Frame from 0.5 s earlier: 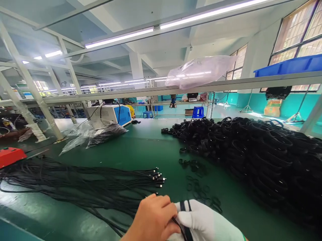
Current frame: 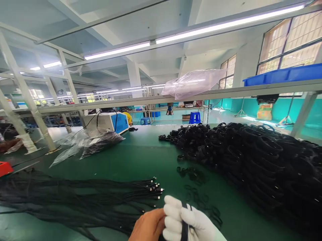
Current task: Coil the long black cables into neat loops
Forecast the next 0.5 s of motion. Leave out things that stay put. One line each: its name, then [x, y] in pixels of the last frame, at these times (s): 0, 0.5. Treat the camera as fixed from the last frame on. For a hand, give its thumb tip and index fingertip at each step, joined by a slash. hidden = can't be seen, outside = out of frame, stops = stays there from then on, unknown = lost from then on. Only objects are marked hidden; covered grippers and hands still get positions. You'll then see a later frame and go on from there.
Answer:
long black cable: [185, 222] [189, 213]
left hand: [164, 218]/[170, 225] [177, 223]/[175, 232]
right hand: [187, 215]/[178, 209] [182, 204]/[175, 195]

